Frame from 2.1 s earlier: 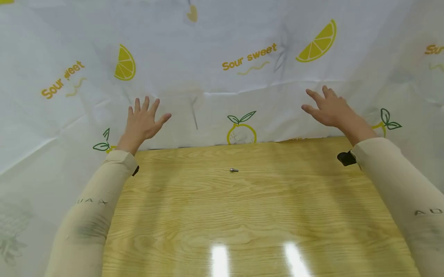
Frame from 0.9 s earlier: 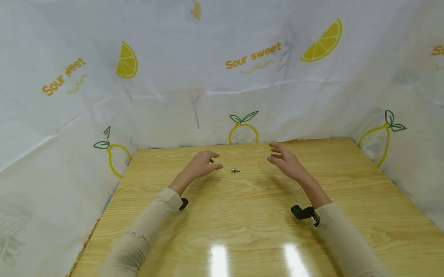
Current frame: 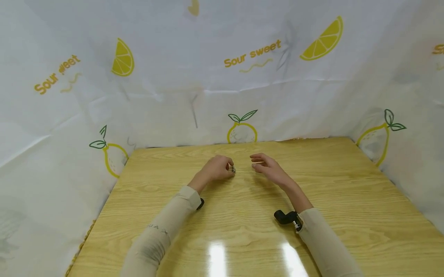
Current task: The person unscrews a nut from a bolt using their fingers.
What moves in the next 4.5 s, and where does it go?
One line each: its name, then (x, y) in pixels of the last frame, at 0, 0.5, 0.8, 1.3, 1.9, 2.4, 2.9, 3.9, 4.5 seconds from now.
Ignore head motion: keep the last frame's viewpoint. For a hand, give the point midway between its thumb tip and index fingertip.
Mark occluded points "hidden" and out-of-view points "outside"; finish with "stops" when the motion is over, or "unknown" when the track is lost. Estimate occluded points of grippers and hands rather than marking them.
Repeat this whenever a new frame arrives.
silver metal bolt: (233, 170) (235, 168) (237, 165) (240, 161) (237, 160) (236, 157) (237, 160) (236, 161) (240, 160)
small silver hex nut: (233, 170) hidden hidden hidden (239, 160) (238, 157) (239, 160) stops
left hand: (240, 171) (241, 171) (243, 167) (245, 161) (243, 158) (243, 160) stops
right hand: (256, 161) (255, 160) (255, 160) (248, 159) (244, 160) (244, 158) (244, 160) stops

